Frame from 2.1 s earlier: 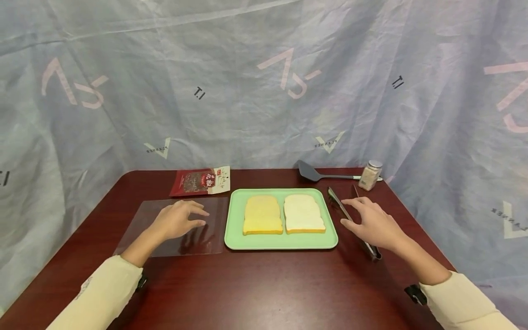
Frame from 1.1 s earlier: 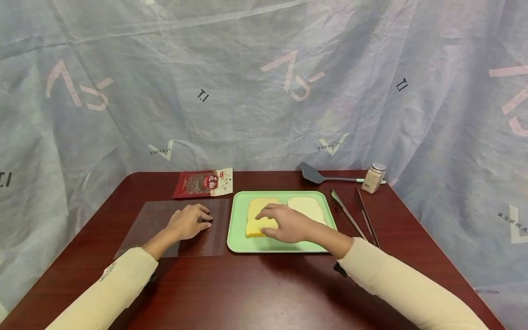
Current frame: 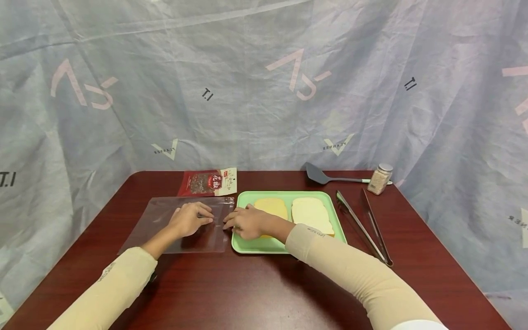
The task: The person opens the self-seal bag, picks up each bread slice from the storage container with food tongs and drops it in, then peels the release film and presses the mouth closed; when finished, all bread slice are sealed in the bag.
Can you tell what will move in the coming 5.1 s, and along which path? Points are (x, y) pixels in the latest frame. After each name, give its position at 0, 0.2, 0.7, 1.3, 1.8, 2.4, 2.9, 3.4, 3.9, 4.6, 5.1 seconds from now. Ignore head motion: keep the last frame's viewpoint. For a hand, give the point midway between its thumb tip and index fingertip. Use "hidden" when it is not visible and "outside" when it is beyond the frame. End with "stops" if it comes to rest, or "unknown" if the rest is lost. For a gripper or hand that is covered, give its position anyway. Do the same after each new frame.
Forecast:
left hand: (216, 219) (215, 216) (210, 208) (205, 201) (200, 196) (200, 196) (202, 199) (203, 204) (207, 208) stops
right hand: (230, 230) (229, 229) (234, 231) (235, 231) (236, 229) (236, 226) (223, 229) (224, 229) (234, 225) (318, 214) (357, 213)

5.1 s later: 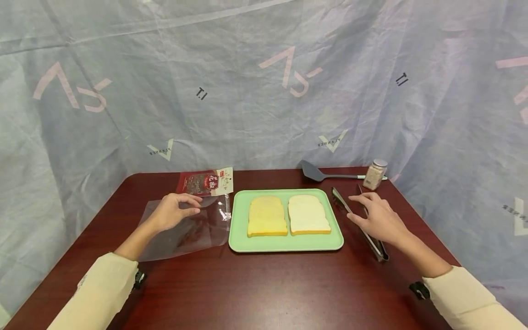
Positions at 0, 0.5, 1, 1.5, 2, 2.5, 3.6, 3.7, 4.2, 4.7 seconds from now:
metal food tongs: (363, 223) (363, 223) (364, 223) (364, 212) (355, 197) (347, 193) (316, 203) (316, 205) (315, 209) (308, 191)
right hand: (352, 208) (353, 210) (357, 216) (357, 202) (355, 197) (348, 194) (315, 202) (314, 203) (309, 206) (304, 187)

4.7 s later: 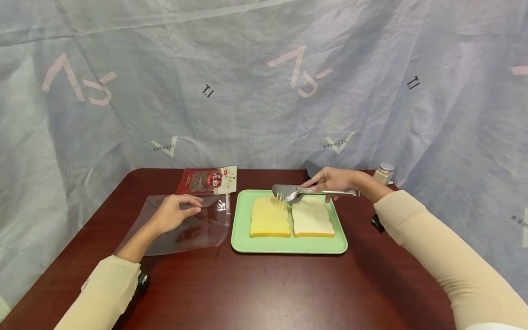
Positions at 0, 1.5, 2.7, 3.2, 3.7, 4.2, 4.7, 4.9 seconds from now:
metal food tongs: (314, 193) (324, 192) (364, 204) (345, 205) (318, 214) (301, 220) (284, 226) (276, 229)
yellow bread slice: (270, 216) (271, 202) (295, 215) (275, 198) (250, 204) (238, 208) (224, 211) (218, 213)
right hand: (309, 189) (323, 188) (360, 198) (342, 198) (317, 206) (300, 212) (283, 218) (276, 221)

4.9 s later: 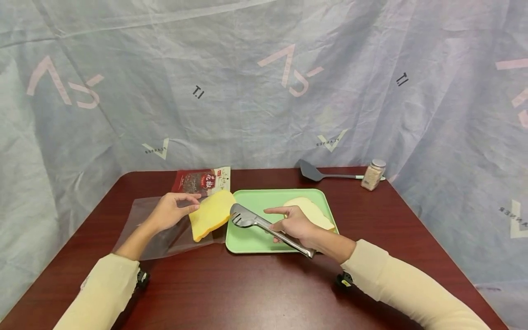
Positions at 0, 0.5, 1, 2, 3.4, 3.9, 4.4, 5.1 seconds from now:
metal food tongs: (270, 228) (261, 233) (257, 233) (259, 233) (260, 231) (264, 234) (264, 233) (275, 224)
yellow bread slice: (211, 214) (204, 215) (201, 215) (202, 219) (201, 220) (203, 225) (203, 228) (205, 232)
right hand: (270, 220) (260, 224) (257, 224) (259, 225) (262, 224) (264, 227) (264, 227) (274, 220)

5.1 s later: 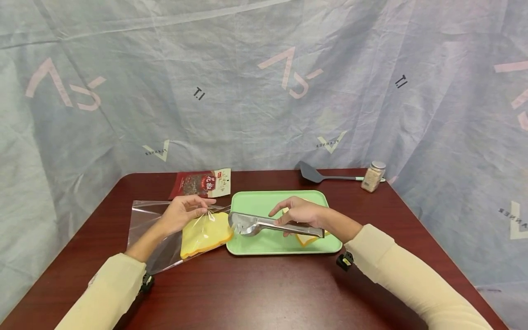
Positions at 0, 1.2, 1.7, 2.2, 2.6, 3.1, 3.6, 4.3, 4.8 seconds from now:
metal food tongs: (276, 225) (269, 217) (268, 221) (268, 222) (268, 223) (272, 221) (274, 218) (267, 223) (266, 226)
yellow bread slice: (205, 234) (204, 233) (204, 234) (203, 233) (202, 233) (206, 228) (206, 220) (203, 220) (203, 227)
right hand: (274, 221) (267, 213) (267, 217) (267, 217) (265, 218) (270, 216) (274, 214) (266, 216) (264, 221)

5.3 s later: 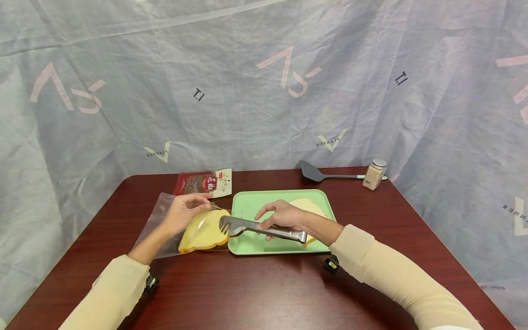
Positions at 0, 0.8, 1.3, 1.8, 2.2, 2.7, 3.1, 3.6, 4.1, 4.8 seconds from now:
clear plastic self-seal bag: (185, 225) (189, 229) (193, 228) (195, 229) (204, 237) (204, 234) (205, 233) (204, 233) (205, 228) (207, 227)
left hand: (214, 206) (217, 208) (221, 209) (226, 207) (217, 216) (220, 225) (213, 221) (206, 224) stops

